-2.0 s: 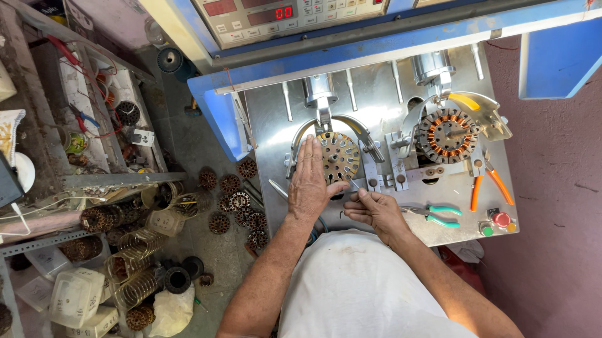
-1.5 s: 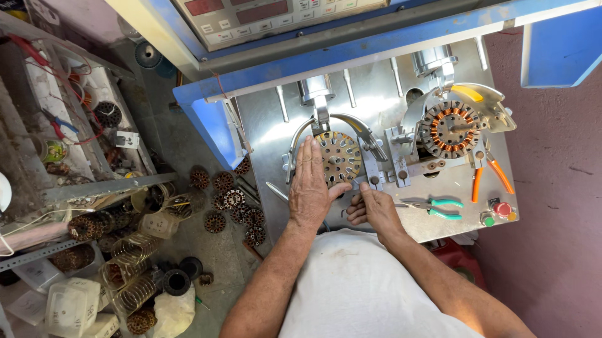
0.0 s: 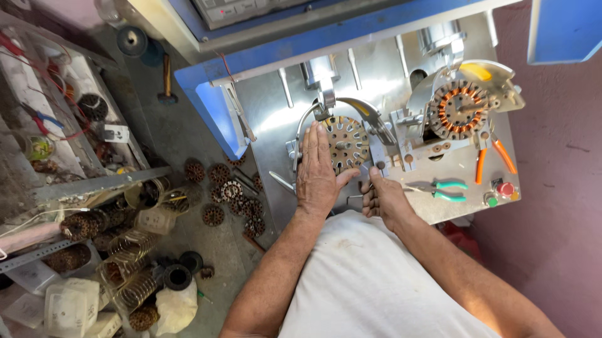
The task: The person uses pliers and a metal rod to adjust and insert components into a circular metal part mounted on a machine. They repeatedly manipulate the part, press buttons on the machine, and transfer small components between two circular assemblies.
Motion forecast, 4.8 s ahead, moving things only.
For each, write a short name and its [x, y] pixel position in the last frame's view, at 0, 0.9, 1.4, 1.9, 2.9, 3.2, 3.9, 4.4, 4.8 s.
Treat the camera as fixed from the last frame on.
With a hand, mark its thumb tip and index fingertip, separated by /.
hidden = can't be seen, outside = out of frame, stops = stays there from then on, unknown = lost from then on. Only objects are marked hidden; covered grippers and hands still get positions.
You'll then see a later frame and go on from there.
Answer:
unwound slotted stator core: [342, 145] [332, 139] [332, 136] [338, 137] [339, 138] [341, 140] [344, 145] stops
large L-shaped hex key: hidden [364, 176] [356, 177] [353, 178] [358, 186] [381, 199] [387, 202] hidden hidden
left hand: [360, 177]/[320, 126] [336, 156]/[336, 153] [341, 160]/[340, 153] [338, 158]/[340, 154] [332, 156]/[337, 154] [339, 154]/[332, 145] [343, 152]/[326, 136] stops
right hand: [375, 170]/[367, 191] [363, 179]/[357, 185] [355, 179]/[344, 179] [356, 180]/[345, 178] [351, 191]/[359, 203] [384, 214]/[399, 226] [355, 181]/[375, 140] [355, 185]/[365, 167] [347, 199]/[344, 178]

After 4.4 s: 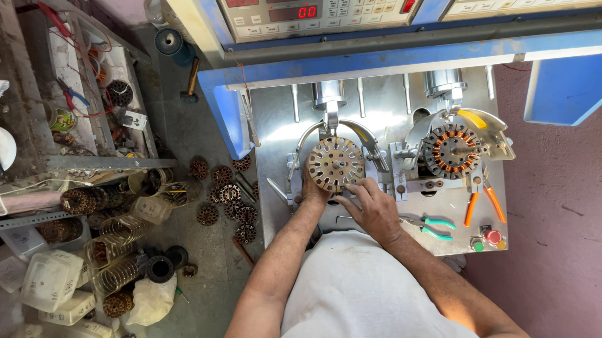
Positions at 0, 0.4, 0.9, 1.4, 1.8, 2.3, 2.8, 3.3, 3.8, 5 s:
right hand: [338, 201]/[351, 186] [328, 213]/[329, 193] [341, 194]/[349, 173] [337, 198]/[341, 178] [333, 196]/[338, 178] [334, 201]/[347, 177] [338, 198]/[348, 174] [340, 196]/[346, 178] [332, 197]/[333, 183] [328, 197]/[329, 183]

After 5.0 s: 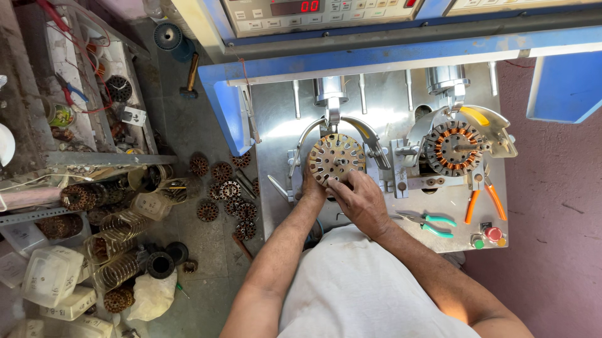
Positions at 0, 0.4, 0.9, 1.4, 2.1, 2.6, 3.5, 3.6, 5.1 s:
left hand: [333, 161]/[324, 152] [320, 153]/[326, 151] [329, 158]/[325, 152] [335, 163]/[323, 151] [342, 181]/[328, 162] [301, 261]/[272, 246] [296, 257]/[267, 232] [288, 251]/[264, 231] [360, 182]/[306, 153]
right hand: [329, 194]/[330, 181] [325, 191]/[328, 178] [327, 191]/[326, 180] [328, 192]/[327, 180] [333, 195]/[334, 184] [367, 180]/[369, 172] [377, 191]/[380, 182] [376, 191]/[379, 181] [340, 83]/[351, 76]

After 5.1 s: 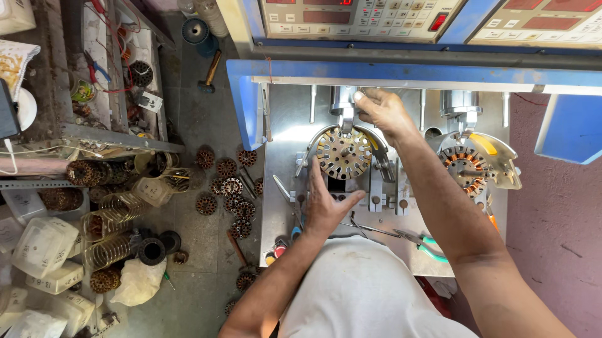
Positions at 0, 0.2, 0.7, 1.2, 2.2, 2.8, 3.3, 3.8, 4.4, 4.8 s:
left hand: [362, 194]/[313, 157] [370, 175]/[316, 143] [366, 176]/[319, 143] [368, 178]/[320, 142] [305, 223]/[295, 207] [292, 251]/[281, 244] [294, 265]/[280, 241] [294, 257]/[278, 243] [286, 264]/[279, 248] [306, 251]/[302, 243]
right hand: [356, 95]/[367, 91] [345, 93]/[347, 93] [341, 96]/[340, 99] [346, 95]/[350, 90] [370, 153]/[370, 147] [371, 169]/[372, 160] [367, 175]/[368, 167] [396, 186]/[404, 169] [379, 254]/[381, 247] [371, 237]/[376, 235]

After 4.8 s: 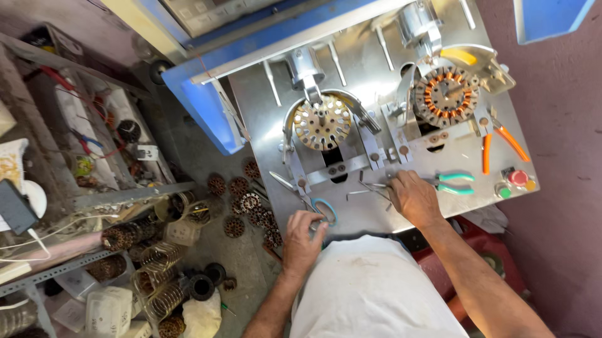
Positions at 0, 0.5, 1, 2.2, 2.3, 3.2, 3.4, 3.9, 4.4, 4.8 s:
large L-shaped hex key: [373, 189] [384, 181] [382, 179] [359, 139] [359, 140] [366, 138] [365, 136] [361, 136] stops
left hand: [327, 224]/[321, 218] [350, 137]/[352, 129] [338, 92]/[355, 85] [341, 87]/[356, 85] [341, 90]/[355, 85] [346, 89]/[360, 88] [347, 91]/[358, 89] [343, 95]/[353, 96] stops
right hand: [389, 189]/[392, 185] [400, 190]/[391, 162] [384, 177]/[380, 166] [357, 131]/[359, 114] [357, 130]/[358, 113] [369, 131]/[366, 115] [368, 130]/[365, 112] [356, 138]/[365, 127] [364, 136]/[362, 118] [364, 137]/[361, 115]

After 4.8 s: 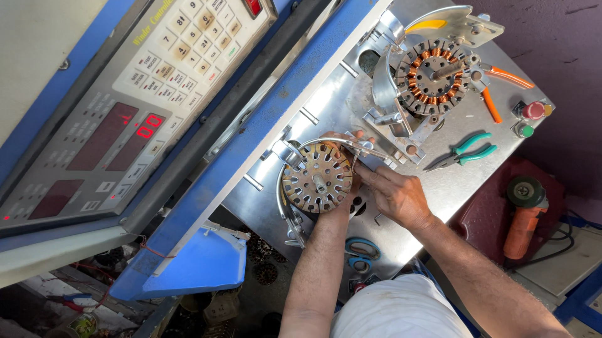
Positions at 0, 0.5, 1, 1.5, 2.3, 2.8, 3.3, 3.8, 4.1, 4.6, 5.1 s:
large L-shaped hex key: [355, 164] [351, 160] [352, 166] [356, 162] [381, 146] [382, 151] [369, 174] [384, 157] [379, 153] [357, 167] [358, 167]
left hand: [324, 143]/[340, 138] [318, 143]/[334, 136] [322, 146]/[336, 142] [328, 145]/[338, 142] [340, 150]/[339, 144] [330, 149]/[340, 144] [326, 147]/[337, 144] [327, 149]/[337, 148] [329, 147]/[339, 147] [329, 146]/[338, 139] [331, 141]/[341, 136]
right hand: [369, 182]/[356, 162] [377, 186]/[358, 162] [374, 197]/[368, 173] [365, 192]/[366, 176] [401, 175]/[385, 145] [397, 177]/[385, 152] [384, 196]/[373, 173] [393, 178]/[389, 151] [395, 178]/[386, 150] [387, 193]/[362, 168] [391, 200]/[364, 166]

